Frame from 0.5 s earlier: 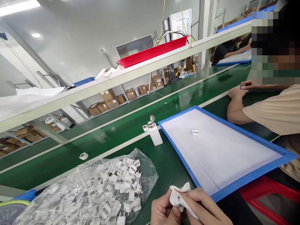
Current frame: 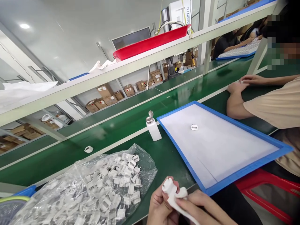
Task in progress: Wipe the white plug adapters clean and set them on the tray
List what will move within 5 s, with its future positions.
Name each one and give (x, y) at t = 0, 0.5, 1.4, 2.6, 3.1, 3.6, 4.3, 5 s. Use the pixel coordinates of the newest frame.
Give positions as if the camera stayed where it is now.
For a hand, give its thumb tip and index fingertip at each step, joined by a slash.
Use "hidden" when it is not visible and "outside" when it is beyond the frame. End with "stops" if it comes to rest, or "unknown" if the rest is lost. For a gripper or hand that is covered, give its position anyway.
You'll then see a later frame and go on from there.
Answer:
white wiping cloth: hidden (190, 184) (194, 192) hidden (217, 174) (190, 182) (168, 172) (165, 171)
white plug adapter: (168, 186) (176, 188) (181, 187) hidden (192, 130) stops
white plug adapter: hidden hidden hidden hidden hidden (165, 164) (164, 174) (164, 175)
left hand: (171, 192)/(171, 181) (174, 191)/(177, 181) (172, 194)/(175, 181) (224, 140)/(210, 126) (147, 157)/(144, 154) (160, 172)/(168, 167) (161, 179)/(169, 176) (160, 179)/(170, 171)

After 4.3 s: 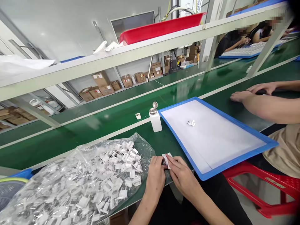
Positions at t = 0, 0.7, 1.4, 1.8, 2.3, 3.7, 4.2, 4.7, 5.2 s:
white wiping cloth: (168, 159) (165, 159) (171, 170) (185, 161) (174, 172) (196, 155) (187, 159) (171, 163) (172, 168)
white plug adapter: (164, 162) (164, 162) (161, 165) (160, 164) (166, 174) (207, 131) stops
white plug adapter: hidden hidden hidden hidden hidden (129, 147) (169, 165) (166, 163) (166, 164)
left hand: (160, 166)/(168, 163) (160, 165)/(169, 159) (155, 170)/(161, 161) (161, 163)/(163, 164) (174, 176)/(174, 173) (134, 154)/(138, 150) (166, 169)/(171, 158) (161, 168)/(170, 162) (160, 167)/(169, 161)
right hand: (171, 168)/(161, 158) (168, 161)/(162, 166) (171, 172)/(166, 180) (187, 168)/(181, 166) (179, 177)/(166, 179) (196, 160)/(196, 156) (190, 162)/(182, 158) (174, 172)/(164, 159) (175, 179)/(166, 169)

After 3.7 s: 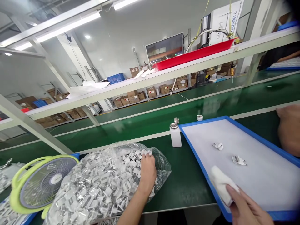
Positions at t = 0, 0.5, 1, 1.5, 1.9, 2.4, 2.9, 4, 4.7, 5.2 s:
white wiping cloth: (222, 184) (208, 183) (188, 182) (189, 189) (184, 175) (190, 193) (200, 199) (203, 194) (195, 203) (193, 205)
white plug adapter: (149, 154) (186, 184) (183, 182) (183, 182) (181, 178) (184, 181) (184, 181) (194, 197) (191, 195) (188, 196)
left hand: (152, 162)/(156, 159) (183, 188)/(189, 178) (177, 185)/(187, 181) (176, 184)/(186, 180) (177, 182)/(186, 179) (176, 182)/(184, 178) (181, 184)/(184, 176) (196, 200)/(198, 197) (199, 202)/(198, 197) (191, 203)/(192, 197)
right hand: (220, 190)/(222, 186) (211, 188)/(202, 181) (191, 194)/(182, 176) (192, 203)/(182, 187) (188, 182)/(179, 172) (198, 206)/(187, 187) (203, 202)/(195, 198) (203, 200)/(193, 190) (202, 223)/(190, 197) unknown

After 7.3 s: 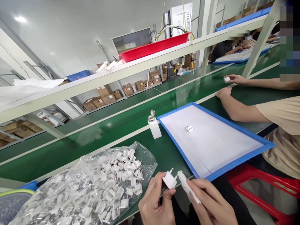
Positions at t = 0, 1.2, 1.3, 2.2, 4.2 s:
white wiping cloth: (187, 186) (194, 171) (181, 172) (168, 180) (194, 154)
white plug adapter: (170, 180) (174, 169) (167, 170) (165, 175) (209, 127)
left hand: (165, 185)/(165, 176) (164, 173)/(174, 162) (161, 172)/(171, 165) (161, 176)/(166, 172) (157, 128)/(148, 122)
right hand: (191, 197)/(180, 184) (198, 179)/(190, 167) (185, 181)/(178, 168) (170, 190)/(162, 181) (193, 145)/(190, 145)

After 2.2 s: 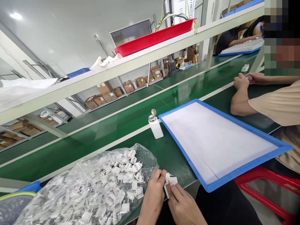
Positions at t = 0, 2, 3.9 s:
white wiping cloth: (171, 184) (199, 158) hidden
white plug adapter: (167, 178) (213, 126) (213, 126)
left hand: (163, 179)/(169, 174) (158, 128)/(149, 121) (150, 133)/(159, 117)
right hand: (173, 195)/(164, 185) (199, 148)/(194, 147) unknown

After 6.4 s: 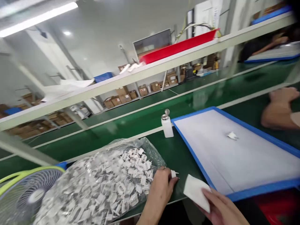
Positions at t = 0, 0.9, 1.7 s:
white wiping cloth: (197, 192) (177, 180) (174, 179)
left hand: (175, 178)/(173, 182) (165, 178)/(173, 170) (164, 177)/(172, 169)
right hand: (202, 187)/(199, 185) (182, 192)/(172, 177) (181, 191)/(169, 178)

